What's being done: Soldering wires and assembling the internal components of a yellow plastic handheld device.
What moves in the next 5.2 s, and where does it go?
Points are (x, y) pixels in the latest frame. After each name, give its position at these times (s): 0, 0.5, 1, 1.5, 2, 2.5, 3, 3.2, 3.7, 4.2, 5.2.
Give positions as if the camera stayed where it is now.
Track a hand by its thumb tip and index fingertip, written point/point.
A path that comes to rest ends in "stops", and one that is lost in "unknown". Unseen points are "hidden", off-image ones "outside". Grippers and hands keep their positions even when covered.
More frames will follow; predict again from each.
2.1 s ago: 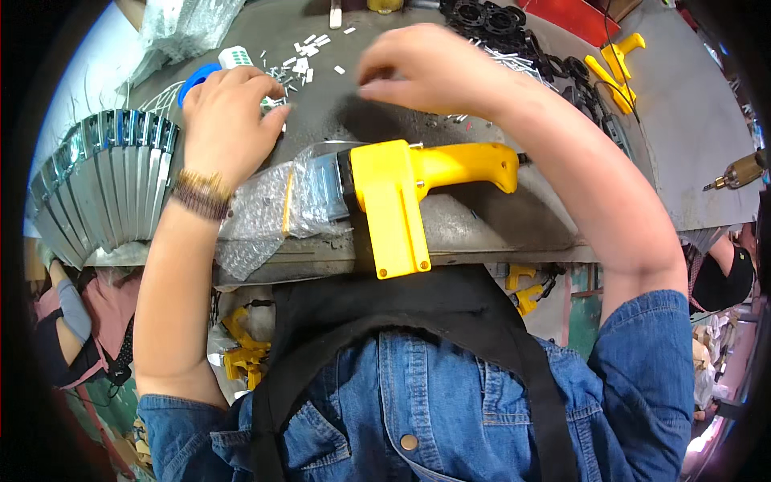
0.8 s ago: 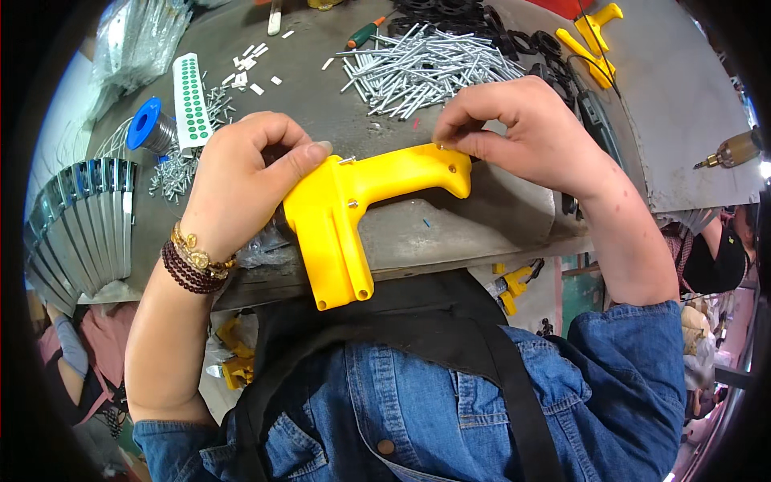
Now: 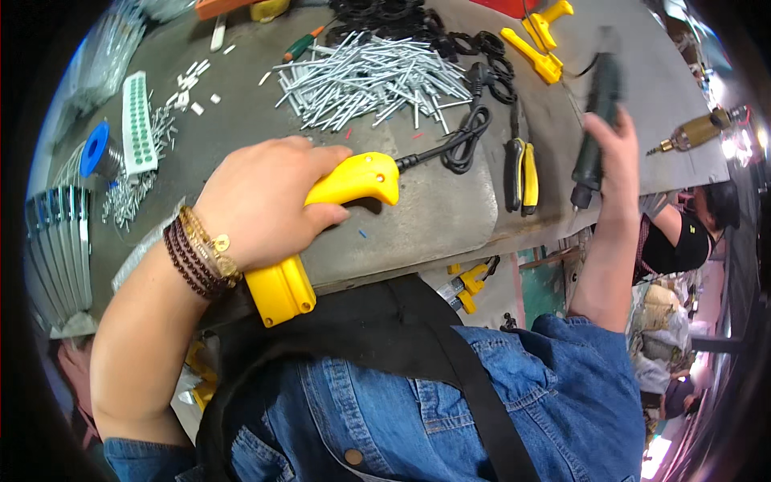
yellow corded handheld device with bubble-wrapped plate: (301, 219) (311, 211) (324, 206) (340, 196) (349, 193) (318, 236) (331, 231) (336, 229) (338, 242) (345, 232) (288, 233)
dark green electric screwdriver: (598, 127) (570, 132) (510, 88) (518, 39) (489, 42) (450, 271) (354, 316) (360, 317) (381, 245) (342, 393) (465, 174)
left hand: (329, 215)/(340, 156) (329, 212)/(358, 149) (334, 202)/(344, 150) (338, 207)/(344, 152) (336, 210)/(343, 155) (329, 165)/(324, 150) (329, 167)/(332, 157) (330, 161)/(335, 153) (342, 167)/(343, 159) (355, 160)/(349, 155) (245, 268)/(238, 193)
right hand: (587, 118)/(591, 102) (629, 167)/(549, 19) (552, 130)/(437, 20) (585, 32)/outside (551, 50)/outside outside/(306, 387) outside/(280, 338) outside/(228, 401) outside outside/(250, 454) (543, 145)/(517, 132)

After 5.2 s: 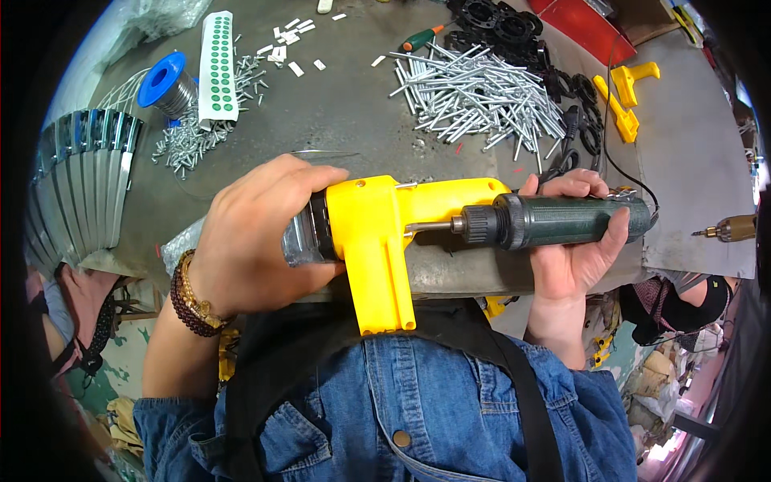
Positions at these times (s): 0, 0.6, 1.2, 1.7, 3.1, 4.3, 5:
dark green electric screwdriver: (557, 222) (560, 232) (561, 231) (562, 230) (558, 187) (739, 170) (589, 30)
left hand: (321, 255)/(341, 178) (318, 260)/(357, 167) (322, 262)/(364, 159) (322, 263)/(361, 155) (322, 267)/(351, 138) (317, 264)/(337, 164) (340, 250)/(340, 159)
right hand: (629, 220)/(609, 198) (629, 233)/(610, 205) (628, 238)/(610, 209) (627, 237)/(608, 204) (623, 169)/(598, 144) unknown

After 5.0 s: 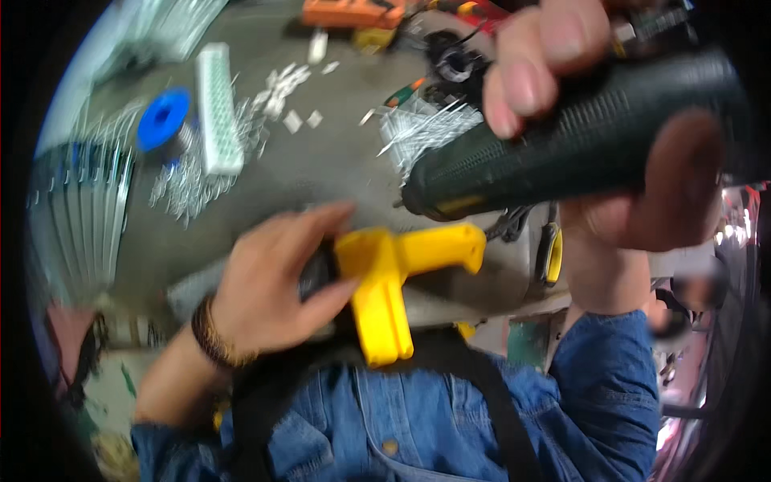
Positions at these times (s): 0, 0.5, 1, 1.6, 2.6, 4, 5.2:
yellow corded handheld device with bubble-wrapped plate: (371, 268) (378, 275) (387, 272) (372, 270) (364, 263) (372, 284) (378, 282)
dark green electric screwdriver: (572, 139) (561, 132) (472, 41) (633, 95) (689, 176) stops
gold pneumatic screwdriver: (692, 245) (692, 245) (692, 245) (692, 245) (692, 245) (527, 251) (518, 242)
left hand: (353, 294)/(354, 216) (362, 288)/(359, 199) (363, 276)/(353, 205) (346, 286)/(349, 238) (322, 289)/(340, 235) (327, 308)/(348, 248) (337, 308)/(365, 219)
right hand: (731, 181)/outside (580, 266)/outside (583, 91)/(289, 38) (628, 66)/(618, 72) (740, 219)/(734, 223) (603, 224)/(585, 242) (592, 207)/(576, 223)

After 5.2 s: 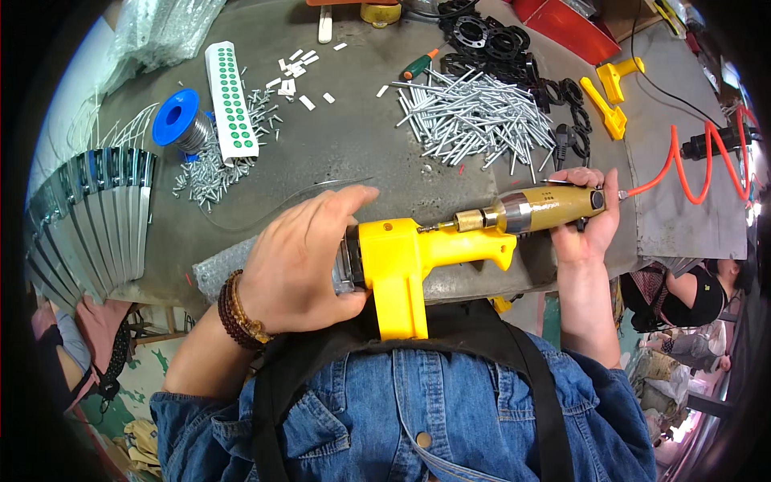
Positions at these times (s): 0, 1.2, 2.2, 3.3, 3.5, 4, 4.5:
yellow corded handheld device with bubble-wrapped plate: (390, 255) (385, 252) (416, 312) (260, 203) (300, 161) (315, 150) (362, 87)
gold pneumatic screwdriver: (540, 208) (637, 218) (735, 217) stops
left hand: (353, 284)/(372, 193) (349, 278)/(358, 223) (326, 306)/(342, 304) (214, 280)/(252, 234) (245, 233)/(273, 192) (273, 216)/(281, 179) (324, 247)/(270, 200)
right hand: (616, 169)/(600, 186) (710, 216)/(695, 218) (623, 173)/(623, 161) outside outside outside outside

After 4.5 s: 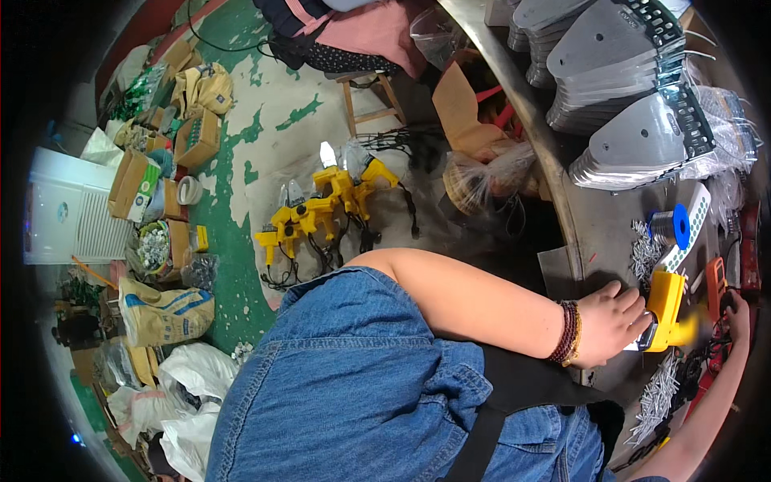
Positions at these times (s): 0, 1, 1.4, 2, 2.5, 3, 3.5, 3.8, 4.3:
yellow corded handheld device with bubble-wrapped plate: (665, 316) (642, 323) (640, 322) (639, 319) (638, 322) (641, 323) (623, 337) (436, 280) (371, 205)
left hand: (612, 355)/(644, 319) (594, 343)/(648, 314) (592, 341)/(648, 312) (590, 340)/(646, 310) (590, 344)/(647, 312) (591, 341)/(649, 312) (534, 340)/(609, 285) (505, 351)/(538, 304) (351, 136)/(351, 157)

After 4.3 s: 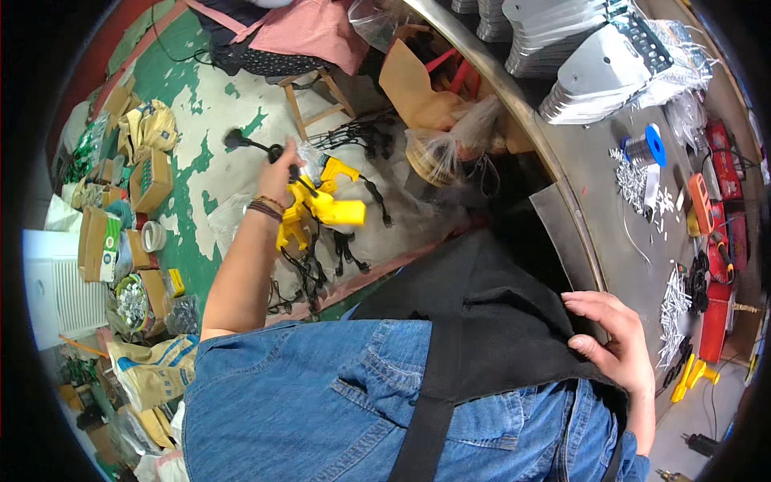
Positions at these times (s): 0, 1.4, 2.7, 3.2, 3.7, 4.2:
yellow plastic handle shell: (683, 380) (691, 378) (695, 369) (686, 399) (673, 415) (705, 391)
left hand: (291, 141)/(296, 164) (461, 238)/(475, 231) (568, 244)/(605, 226) (562, 239)/(606, 227) (570, 253)/(607, 233) (579, 258)/(607, 239)
right hand: (568, 344)/(572, 305) (691, 371)/(696, 367) (710, 366)/(713, 366) (700, 378)/(700, 378) (683, 400)/(686, 402) (697, 398)/(705, 396)

